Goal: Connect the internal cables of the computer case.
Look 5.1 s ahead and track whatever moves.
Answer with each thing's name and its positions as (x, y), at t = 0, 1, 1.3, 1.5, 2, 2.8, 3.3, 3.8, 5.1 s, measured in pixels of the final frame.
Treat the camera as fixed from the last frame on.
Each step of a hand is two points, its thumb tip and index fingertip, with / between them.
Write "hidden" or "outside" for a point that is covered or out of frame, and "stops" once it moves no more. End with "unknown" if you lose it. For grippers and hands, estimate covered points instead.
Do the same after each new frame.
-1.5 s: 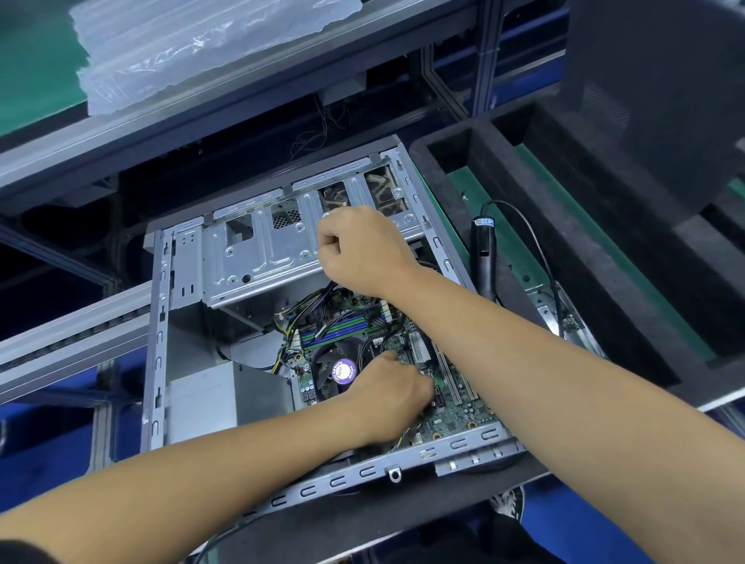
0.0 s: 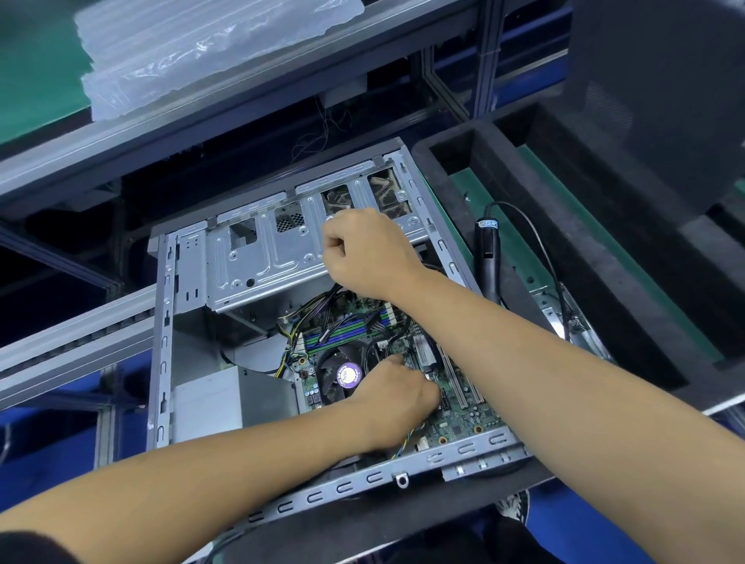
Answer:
left hand: (401, 391)/(412, 405) (402, 392)/(411, 404) (401, 393)/(408, 405) (399, 391)/(408, 406) (401, 390)/(411, 404) (404, 389)/(414, 403) (402, 390)/(409, 403) (396, 395)/(405, 404) (419, 406)/(407, 404)

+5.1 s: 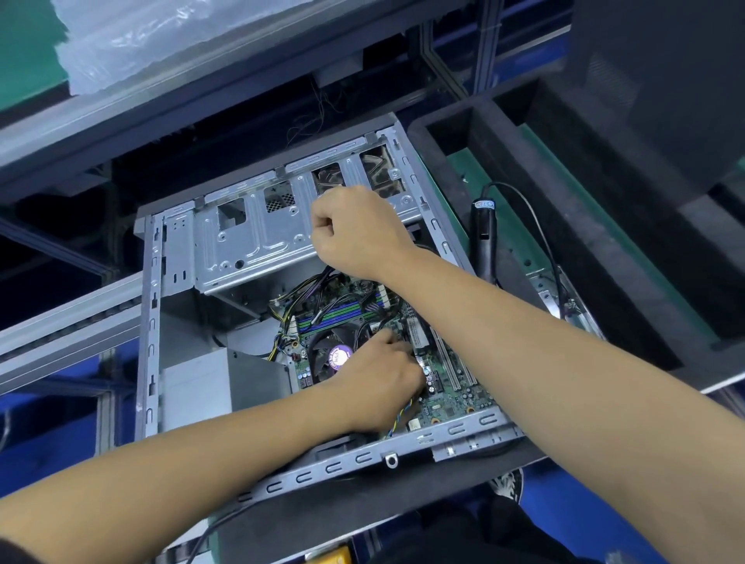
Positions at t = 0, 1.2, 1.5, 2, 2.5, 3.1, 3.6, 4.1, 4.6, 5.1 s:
left hand: (412, 389)/(400, 386) (399, 380)/(398, 386) (399, 377)/(401, 385) (399, 379)/(396, 386) (403, 379)/(400, 382) (399, 378)/(398, 389) (398, 380)/(395, 385) (400, 386)/(396, 387) (401, 382)/(397, 387) (406, 377)/(403, 374)

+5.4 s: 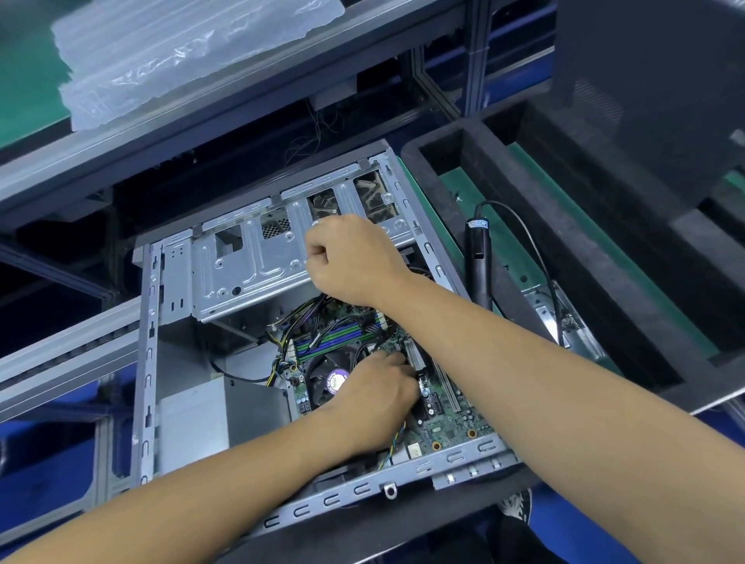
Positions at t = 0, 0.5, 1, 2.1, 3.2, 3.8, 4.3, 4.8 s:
left hand: (408, 401)/(404, 396) (414, 411)/(402, 403) (398, 413)/(397, 417) (406, 410)/(401, 414) (402, 403)/(400, 412) (393, 401)/(399, 407) (416, 402)/(430, 400) (409, 410)/(418, 402)

